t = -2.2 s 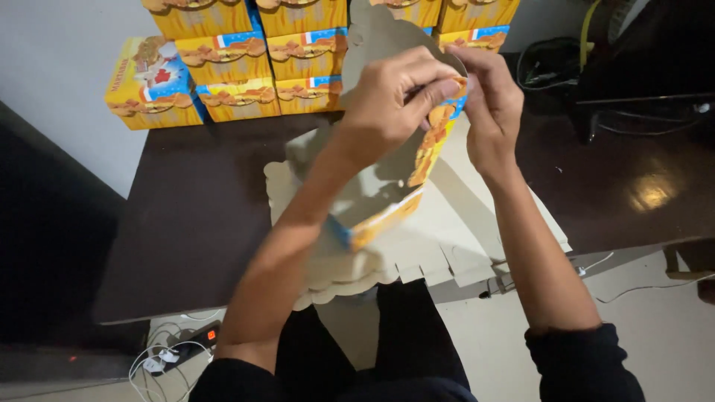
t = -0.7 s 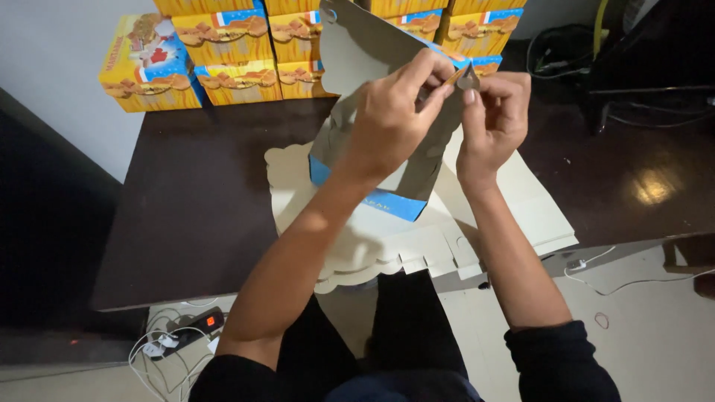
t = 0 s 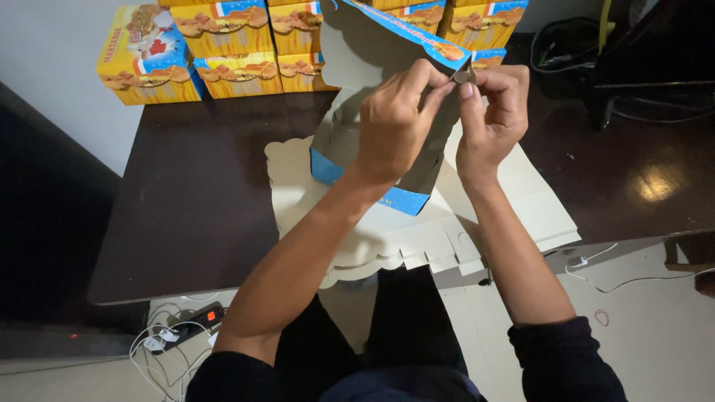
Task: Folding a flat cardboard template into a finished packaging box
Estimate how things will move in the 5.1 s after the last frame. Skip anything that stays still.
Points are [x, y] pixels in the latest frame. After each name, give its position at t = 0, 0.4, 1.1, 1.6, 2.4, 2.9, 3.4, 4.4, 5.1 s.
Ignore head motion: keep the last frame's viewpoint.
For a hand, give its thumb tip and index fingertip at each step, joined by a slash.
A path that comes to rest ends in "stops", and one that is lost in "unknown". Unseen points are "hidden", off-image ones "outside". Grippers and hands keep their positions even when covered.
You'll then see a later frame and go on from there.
yellow and blue cardboard martabak box: [382, 116] [378, 116] [375, 115] [374, 115] [375, 114] [377, 118] [376, 118] [434, 140] [444, 150]
left hand: [447, 81]/[435, 93] [447, 80]/[435, 98] [447, 81]/[443, 86] [448, 84]/[449, 87] [441, 83]/[448, 91] [447, 83]/[435, 75] [446, 84]/[447, 87] [371, 26]/[389, 3] [415, 125]/[474, 49]
right hand: [471, 83]/[469, 82] [465, 82]/[463, 86] [468, 84]/[471, 80] [466, 83]/[467, 78] [457, 91]/[464, 76] [454, 90]/[469, 74] [461, 90]/[464, 80] [538, 57]/[536, 60] [528, 54]/[528, 52]

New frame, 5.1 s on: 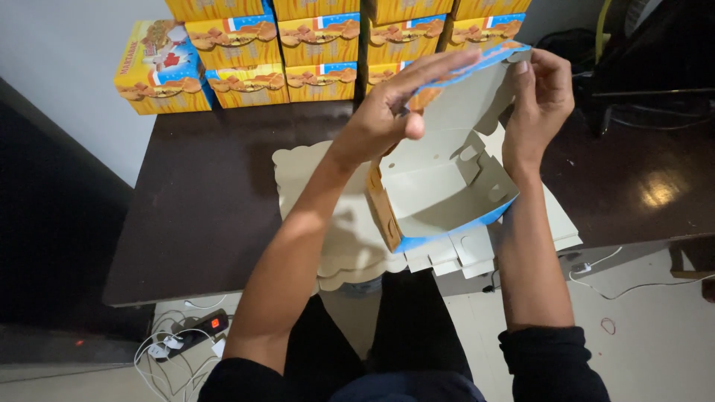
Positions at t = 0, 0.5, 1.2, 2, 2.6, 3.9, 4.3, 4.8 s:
yellow and blue cardboard martabak box: [447, 154] [434, 142] [424, 136] [382, 116] [366, 108] stops
left hand: [420, 129]/[475, 58] [389, 56]/[425, 38] [393, 75]/[395, 16] [442, 87]/[441, 92] [437, 76]/[427, 93] [416, 106]/[435, 93] [419, 112]/[424, 109] [426, 120]/[432, 119]
right hand: [527, 62]/[527, 60] [535, 62]/[526, 48] [507, 77]/[504, 61] [424, 138]/[423, 122] [436, 122]/[441, 123] [446, 121]/[455, 127] [440, 122]/[451, 130] [447, 136]/[467, 143]

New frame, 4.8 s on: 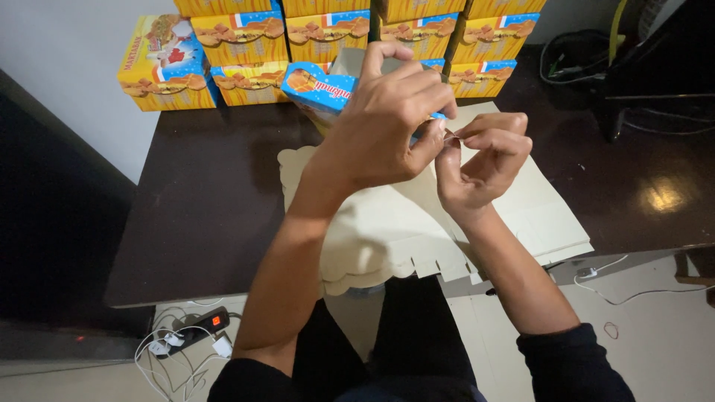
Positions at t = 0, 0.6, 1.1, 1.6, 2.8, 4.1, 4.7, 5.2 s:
yellow and blue cardboard martabak box: [374, 112] [370, 110] [369, 107] [371, 106] [391, 114] [405, 129] [390, 129] [394, 130]
left hand: [436, 122]/[443, 121] [440, 116]/[443, 121] [442, 121]/[461, 94] [434, 122]/[479, 82] [450, 91]/[448, 26] [335, 27]/[303, 14] [292, 18]/[339, 12] [299, 19]/[357, 12]
right hand: [457, 138]/[478, 146] [449, 127]/[487, 122] [449, 120]/[487, 87] [446, 121]/[482, 91] [467, 108]/[492, 109] [462, 121]/[457, 126] [452, 109]/[452, 101] [438, 118]/[440, 95]

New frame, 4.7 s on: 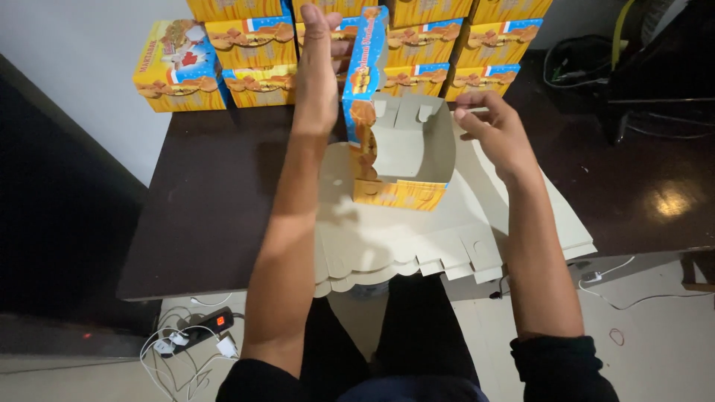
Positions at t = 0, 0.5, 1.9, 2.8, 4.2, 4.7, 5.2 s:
yellow and blue cardboard martabak box: [397, 132] [401, 132] [410, 115] [395, 123] stops
left hand: [305, 23]/[348, 18] [312, 24]/[366, 18] [356, 85]/[357, 62] [325, 92]/[331, 95] [351, 158]/[348, 112] [356, 148]/[365, 109] [356, 146]/[361, 107]
right hand: [458, 112]/[458, 105] [443, 121]/[446, 99] [457, 92]/[471, 74] [453, 109]/[450, 87] [435, 155]/[431, 101] [436, 141]/[436, 99] [439, 133]/[440, 96]

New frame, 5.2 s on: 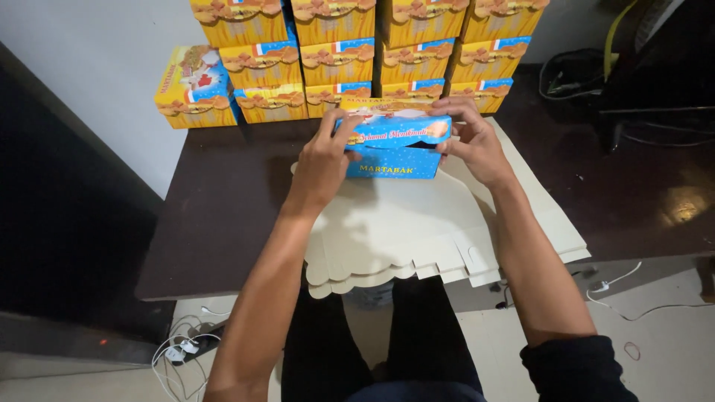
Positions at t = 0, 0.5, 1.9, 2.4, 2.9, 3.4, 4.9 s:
yellow and blue cardboard martabak box: [393, 137] [393, 138] [397, 138] [395, 138] [394, 135] [393, 133] [129, 50]
left hand: [357, 157]/[361, 121] [367, 142]/[354, 107] [377, 163]/[365, 120] [365, 156]/[361, 125] [380, 160]/[362, 135] [368, 135]/[347, 124] [128, 52]/[75, 84]
right hand: [435, 144]/[435, 109] [434, 144]/[435, 108] [434, 150]/[443, 107] [432, 148]/[439, 110] [431, 166]/[434, 124] [441, 131]/[440, 116] [427, 157]/[422, 149]

